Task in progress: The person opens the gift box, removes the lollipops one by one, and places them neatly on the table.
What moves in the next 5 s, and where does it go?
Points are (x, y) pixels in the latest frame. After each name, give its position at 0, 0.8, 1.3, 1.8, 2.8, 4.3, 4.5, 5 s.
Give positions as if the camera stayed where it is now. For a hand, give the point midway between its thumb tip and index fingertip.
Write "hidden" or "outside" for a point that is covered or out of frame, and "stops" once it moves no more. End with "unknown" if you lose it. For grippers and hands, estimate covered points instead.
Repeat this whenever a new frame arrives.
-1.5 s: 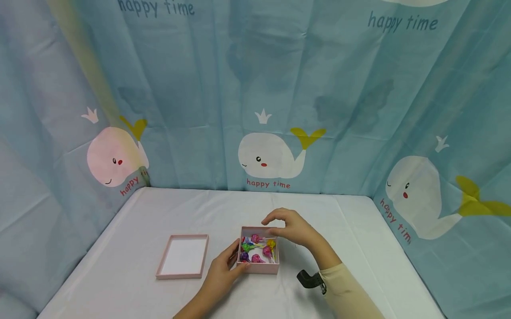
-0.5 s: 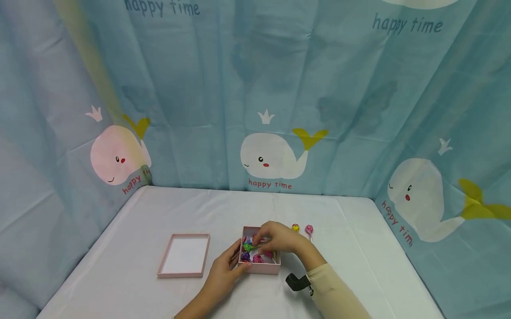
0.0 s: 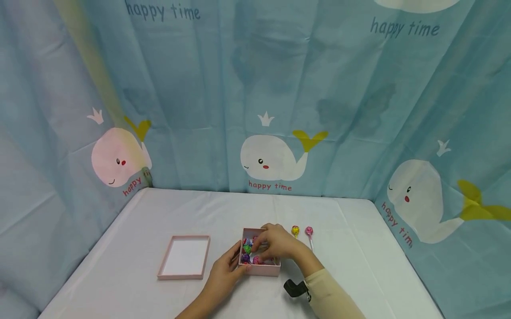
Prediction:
pink lollipop: (258, 261) (256, 261) (255, 260) (255, 252) (266, 237) (321, 223) (323, 225) (322, 231)
right hand: (249, 259) (249, 263) (248, 261) (247, 252) (258, 236) (317, 221) (319, 222) (318, 228)

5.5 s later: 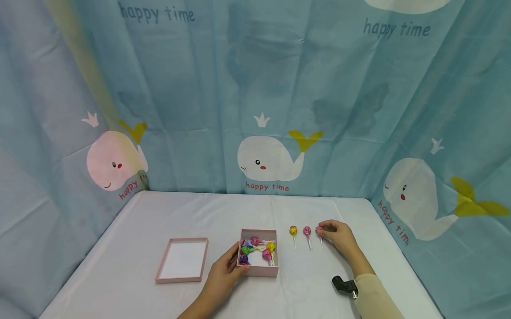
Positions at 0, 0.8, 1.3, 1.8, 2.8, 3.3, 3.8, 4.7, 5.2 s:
right hand: (314, 230) (315, 227) (312, 217) (294, 214) (263, 236) (259, 246) (258, 252) (257, 258) (257, 257)

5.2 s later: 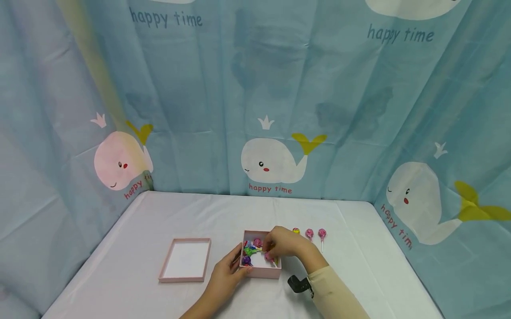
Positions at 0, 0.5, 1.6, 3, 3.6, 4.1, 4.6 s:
pink lollipop: (269, 258) (269, 258) (270, 257) (268, 253) (268, 251) (269, 243) (279, 232)
right hand: (260, 258) (261, 259) (261, 259) (261, 254) (261, 253) (262, 243) (270, 232)

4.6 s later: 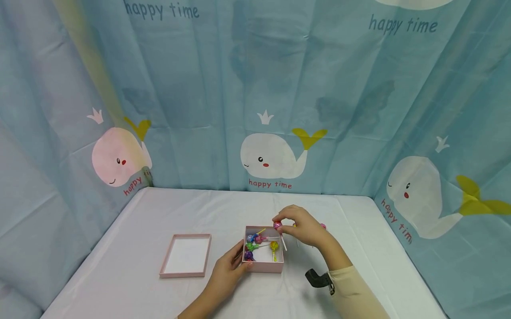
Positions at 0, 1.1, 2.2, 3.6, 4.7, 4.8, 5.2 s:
pink lollipop: (279, 228) (324, 218) (336, 226) (336, 231) stops
right hand: (270, 228) (317, 217) (331, 225) (330, 229) (328, 219) (324, 216) (312, 213)

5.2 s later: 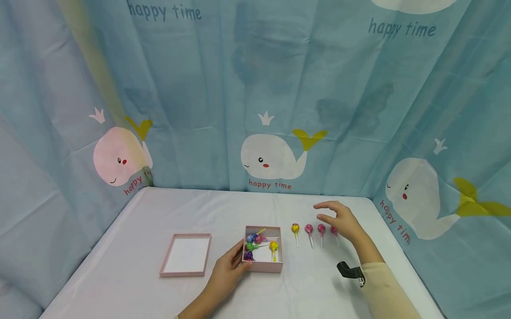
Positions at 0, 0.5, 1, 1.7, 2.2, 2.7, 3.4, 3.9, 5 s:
right hand: (311, 214) (291, 217) (274, 224) (254, 235) (247, 244) (243, 254) (242, 257) stops

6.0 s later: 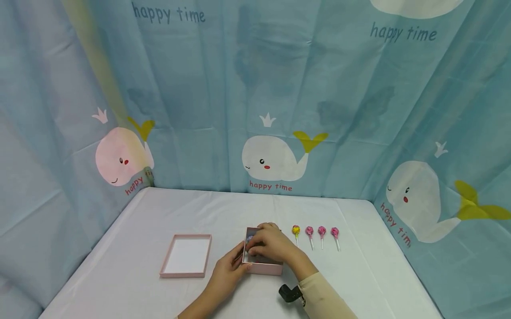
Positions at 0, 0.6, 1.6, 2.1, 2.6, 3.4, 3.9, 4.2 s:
purple lollipop: hidden hidden (256, 251) (261, 241) (284, 227) (329, 215) (345, 220) (348, 227)
right hand: (241, 254) (244, 261) (248, 255) (254, 243) (277, 227) (325, 214) (341, 219) (344, 225)

